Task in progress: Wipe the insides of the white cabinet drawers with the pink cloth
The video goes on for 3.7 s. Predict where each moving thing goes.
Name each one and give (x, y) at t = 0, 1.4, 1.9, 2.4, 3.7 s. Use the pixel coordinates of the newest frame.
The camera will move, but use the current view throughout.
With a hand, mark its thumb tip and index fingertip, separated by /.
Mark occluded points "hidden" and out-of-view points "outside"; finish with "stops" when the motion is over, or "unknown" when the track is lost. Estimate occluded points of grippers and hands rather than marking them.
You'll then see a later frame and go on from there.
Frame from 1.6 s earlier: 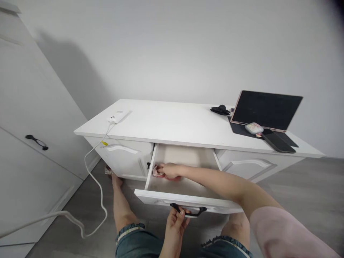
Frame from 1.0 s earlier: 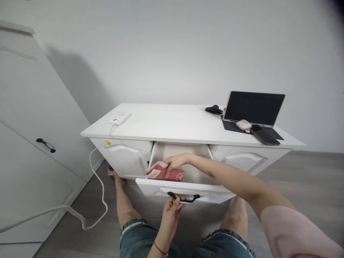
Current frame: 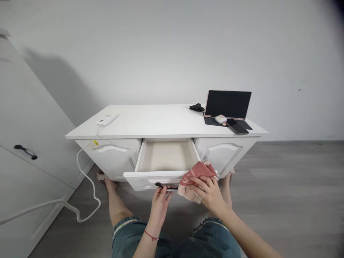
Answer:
pink patterned cloth: (196, 179) (144, 190) (151, 176) (188, 177) hidden
left hand: (166, 186)/(165, 187) (138, 208)/(135, 209) unknown
right hand: (198, 188)/(188, 186) (151, 191)/(154, 189) (159, 180)/(155, 173) (190, 182)/(191, 174) unknown

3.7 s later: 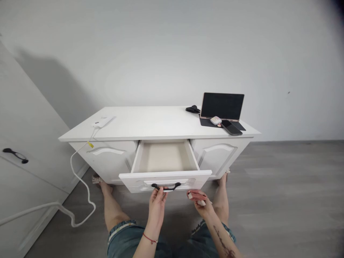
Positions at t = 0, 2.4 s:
white drawer with black handle: (166, 179) (164, 149)
left hand: (163, 187)/(161, 188) (162, 170)/(159, 169)

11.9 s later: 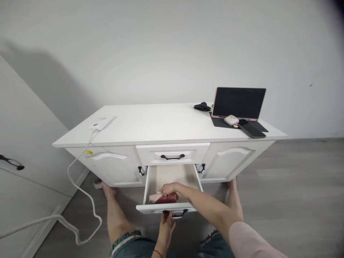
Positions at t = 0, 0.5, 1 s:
pink patterned cloth: hidden (149, 209) (178, 207)

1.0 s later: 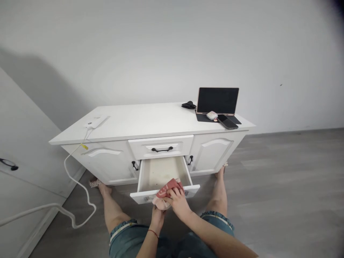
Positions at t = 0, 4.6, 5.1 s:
pink patterned cloth: (168, 193) (180, 211) (179, 207)
right hand: (167, 201)/(161, 198) (180, 209)/(177, 212) (182, 208)/(180, 210)

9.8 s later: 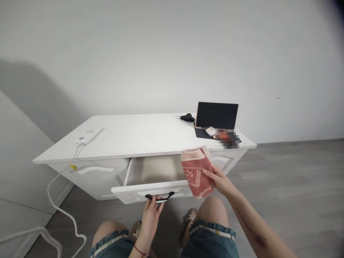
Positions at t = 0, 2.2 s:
pink patterned cloth: (197, 172) (150, 183)
white drawer with black handle: (159, 190) (162, 209)
left hand: (155, 198)/(153, 197) (156, 216)/(153, 217)
right hand: (200, 170)/(196, 169) (157, 188)/(151, 186)

